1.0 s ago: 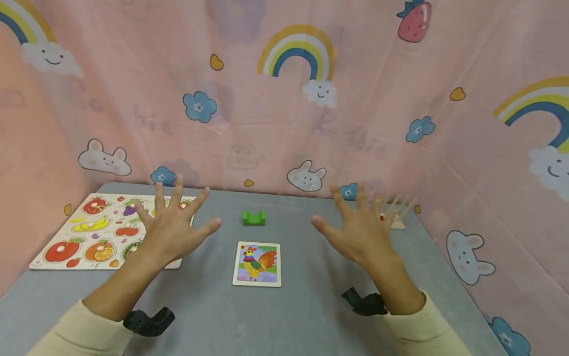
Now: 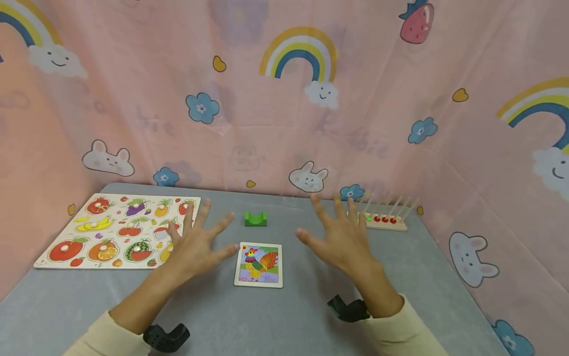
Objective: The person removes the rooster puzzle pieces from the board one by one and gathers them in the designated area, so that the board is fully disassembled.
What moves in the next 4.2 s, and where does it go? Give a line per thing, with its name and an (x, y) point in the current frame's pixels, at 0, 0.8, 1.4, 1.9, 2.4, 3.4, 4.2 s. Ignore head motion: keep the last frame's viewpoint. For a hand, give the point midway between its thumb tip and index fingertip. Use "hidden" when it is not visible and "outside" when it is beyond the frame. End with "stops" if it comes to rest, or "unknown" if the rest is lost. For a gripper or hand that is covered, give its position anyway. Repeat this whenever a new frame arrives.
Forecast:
left hand: (245, 229) (260, 252) (263, 262) (265, 269) stops
right hand: (313, 211) (300, 218) unknown

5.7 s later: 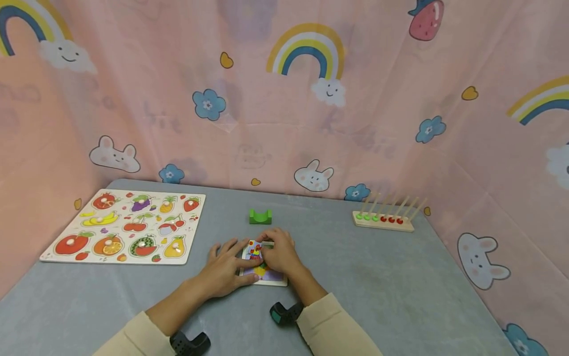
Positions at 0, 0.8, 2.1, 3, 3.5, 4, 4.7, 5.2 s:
jigsaw piece with rooster head: (255, 249) (252, 245) (304, 230) (320, 235) (319, 241) stops
right hand: (267, 245) (263, 243) (315, 229) (330, 233) (329, 239) (334, 231) (319, 214) (292, 216)

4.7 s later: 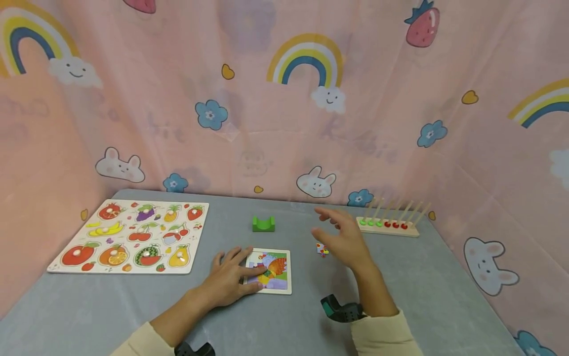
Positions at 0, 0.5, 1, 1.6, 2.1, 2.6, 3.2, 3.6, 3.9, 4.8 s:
light blue jigsaw piece: (269, 257) (269, 257) (269, 257) (269, 257) (267, 256) (268, 255) (270, 252) (276, 247) (282, 242) (309, 235)
right hand: (321, 220) (295, 222) (282, 236) (277, 247) (277, 255) (277, 255) (277, 250) (283, 246) (291, 242) (319, 235)

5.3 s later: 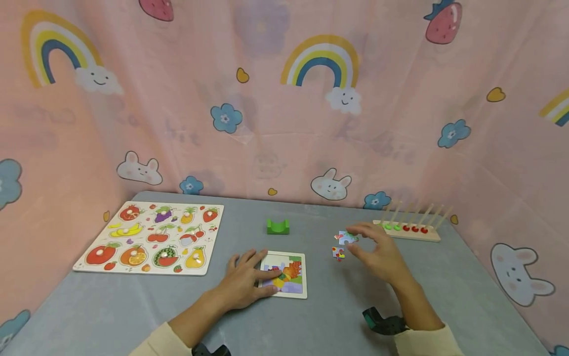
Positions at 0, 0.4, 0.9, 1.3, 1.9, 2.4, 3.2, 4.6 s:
light blue jigsaw piece: (345, 238) (355, 241) (363, 245) (361, 251) stops
right hand: (354, 237) (363, 238) (370, 243) (370, 248) (370, 252) (375, 241) (368, 231) (314, 235)

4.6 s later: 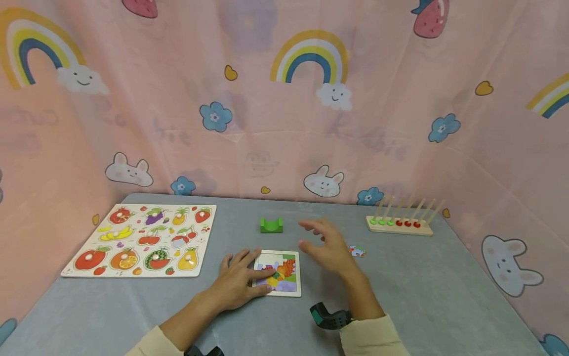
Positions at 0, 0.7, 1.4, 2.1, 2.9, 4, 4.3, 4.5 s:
right hand: (307, 232) (300, 246) (296, 252) (295, 258) stops

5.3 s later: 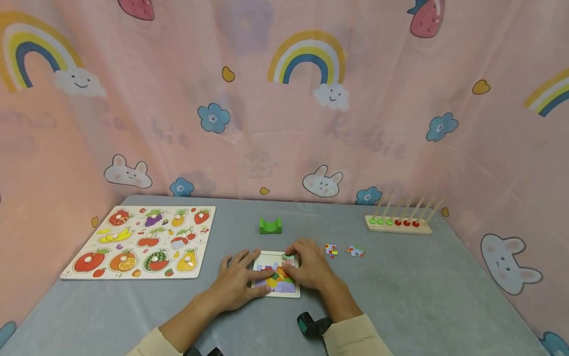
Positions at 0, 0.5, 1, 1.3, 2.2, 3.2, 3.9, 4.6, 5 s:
orange and green jigsaw piece: (288, 260) (289, 259) (294, 251) (301, 246) (343, 240) (380, 243) (385, 251) (387, 256) (386, 256)
right hand: (294, 260) (296, 256) (304, 247) (311, 242) (352, 236) (388, 237) (393, 245) (394, 251) (396, 244)

